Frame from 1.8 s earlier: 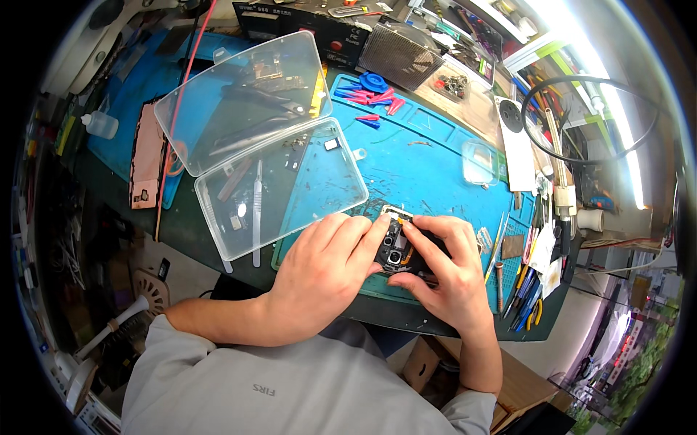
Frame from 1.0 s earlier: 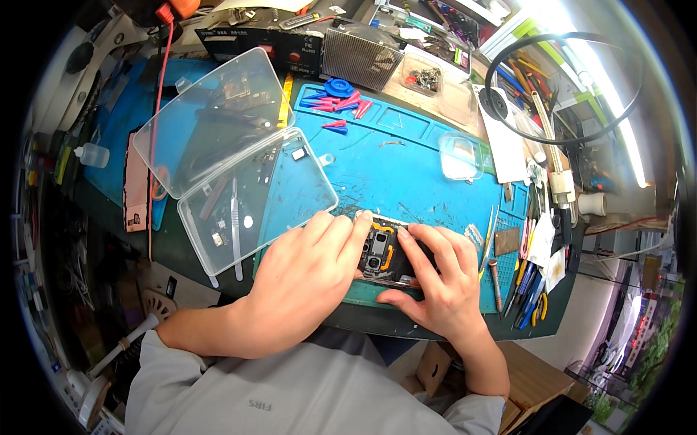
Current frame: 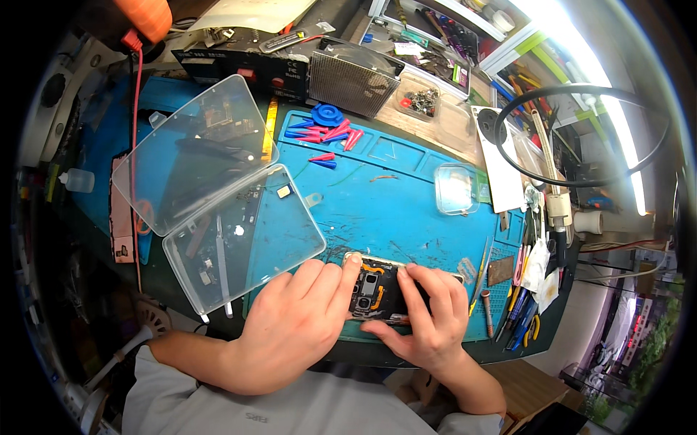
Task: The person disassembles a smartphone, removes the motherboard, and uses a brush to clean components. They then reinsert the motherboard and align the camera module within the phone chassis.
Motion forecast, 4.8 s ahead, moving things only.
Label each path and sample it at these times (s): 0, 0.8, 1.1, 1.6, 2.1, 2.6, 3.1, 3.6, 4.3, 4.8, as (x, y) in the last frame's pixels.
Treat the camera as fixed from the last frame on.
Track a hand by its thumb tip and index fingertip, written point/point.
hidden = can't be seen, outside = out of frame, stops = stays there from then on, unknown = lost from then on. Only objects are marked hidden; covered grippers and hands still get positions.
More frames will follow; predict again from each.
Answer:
left hand: (333, 320)/(347, 260) (339, 319)/(344, 270) (341, 317)/(344, 272) (344, 318)/(347, 271) (344, 317)/(347, 270) (343, 319)/(348, 270) (344, 317)/(344, 278) (343, 317)/(346, 274) (329, 318)/(333, 271) (323, 317)/(330, 270)
right hand: (367, 321)/(406, 274) (377, 322)/(401, 265) (387, 321)/(394, 273) (398, 319)/(388, 269) (393, 321)/(384, 268) (390, 320)/(384, 267) (393, 322)/(377, 263) (391, 323)/(374, 267) (387, 320)/(374, 265) (381, 324)/(371, 266)

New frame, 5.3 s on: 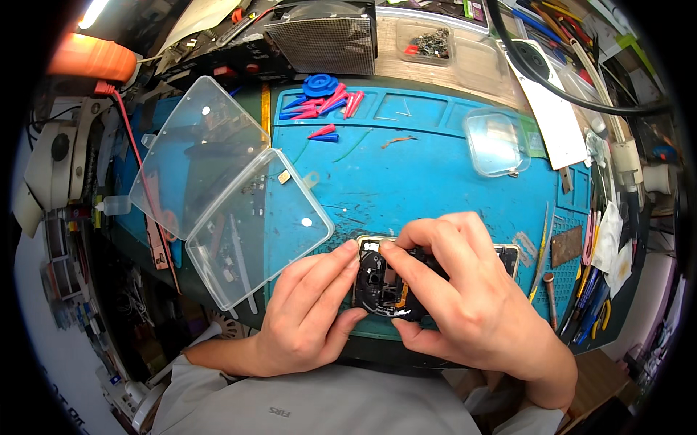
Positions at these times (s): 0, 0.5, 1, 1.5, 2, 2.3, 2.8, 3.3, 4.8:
black motherboard cover with orange flex cable: (388, 279) (391, 278) (392, 275) (396, 274) (399, 276) (400, 278) (401, 283) (402, 280) (395, 281)
left hand: (357, 308)/(351, 260) (364, 309)/(354, 261) (363, 307)/(355, 249) (374, 309)/(378, 240) (374, 316)/(375, 247) (379, 318)/(368, 256) (378, 318)/(372, 261) (377, 316)/(374, 257) (371, 326)/(374, 253)
right hand: (414, 319)/(390, 251) (423, 314)/(397, 252) (424, 310)/(399, 249) (423, 309)/(401, 244) (416, 315)/(411, 245) (401, 319)/(405, 245) (398, 322)/(401, 249) (407, 321)/(429, 253) (461, 277)/(453, 235)

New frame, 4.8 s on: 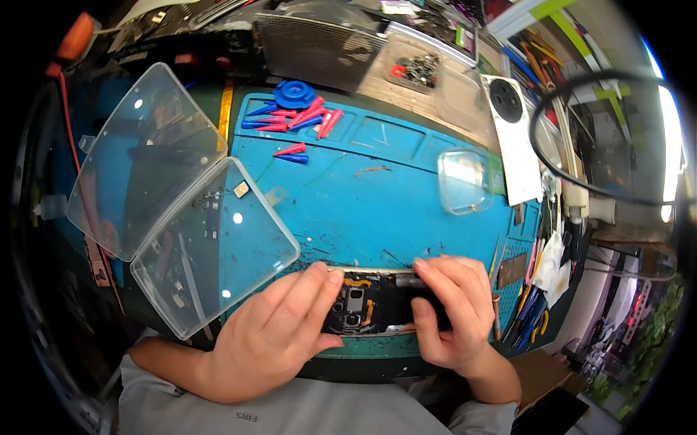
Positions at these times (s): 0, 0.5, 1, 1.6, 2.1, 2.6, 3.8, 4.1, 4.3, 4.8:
left hand: (328, 343)/(334, 278) (309, 335)/(323, 271) (316, 335)/(324, 272) (321, 337)/(326, 268) (329, 332)/(330, 265) (327, 327)/(335, 266) (327, 326)/(335, 262) (323, 327)/(337, 266) (323, 329)/(335, 266) (324, 334)/(336, 270)
right hand: (416, 298)/(415, 264) (388, 309)/(397, 267) (374, 325)/(389, 274) (375, 324)/(390, 276) (384, 323)/(389, 272) (389, 321)/(379, 265) (387, 319)/(368, 264) (391, 320)/(372, 258) (393, 319)/(386, 253) (390, 324)/(405, 255)

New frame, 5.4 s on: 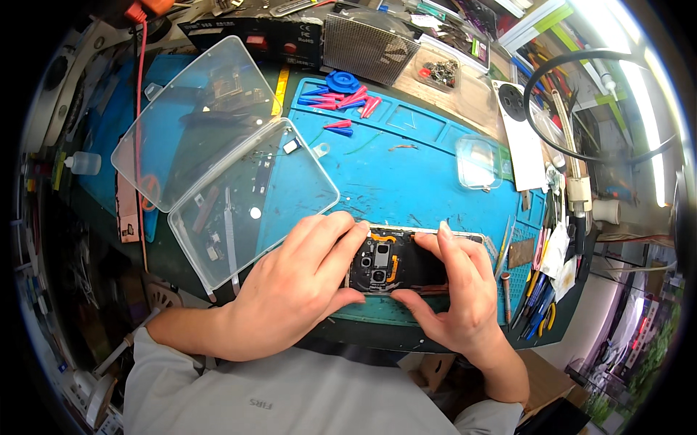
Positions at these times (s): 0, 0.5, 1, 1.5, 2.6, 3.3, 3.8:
opened smartphone chassis: (414, 262) (415, 262) (424, 264) (428, 260) (415, 260) stops
metal tweezers with yellow band: (504, 246) (504, 246) (504, 246) (504, 246) (532, 329) (442, 307) (453, 290)
left hand: (349, 303)/(366, 231) (352, 305)/(371, 227) (357, 299)/(384, 225) (344, 294)/(371, 225) (337, 297)/(345, 274) (346, 314)/(365, 285) (337, 305)/(360, 283)
right hand: (403, 294)/(434, 227) (408, 299)/(423, 243) (404, 302)/(426, 243) (508, 316)/(515, 311) (529, 311)/(521, 288) (403, 281)/(430, 279) (420, 261)/(428, 229)

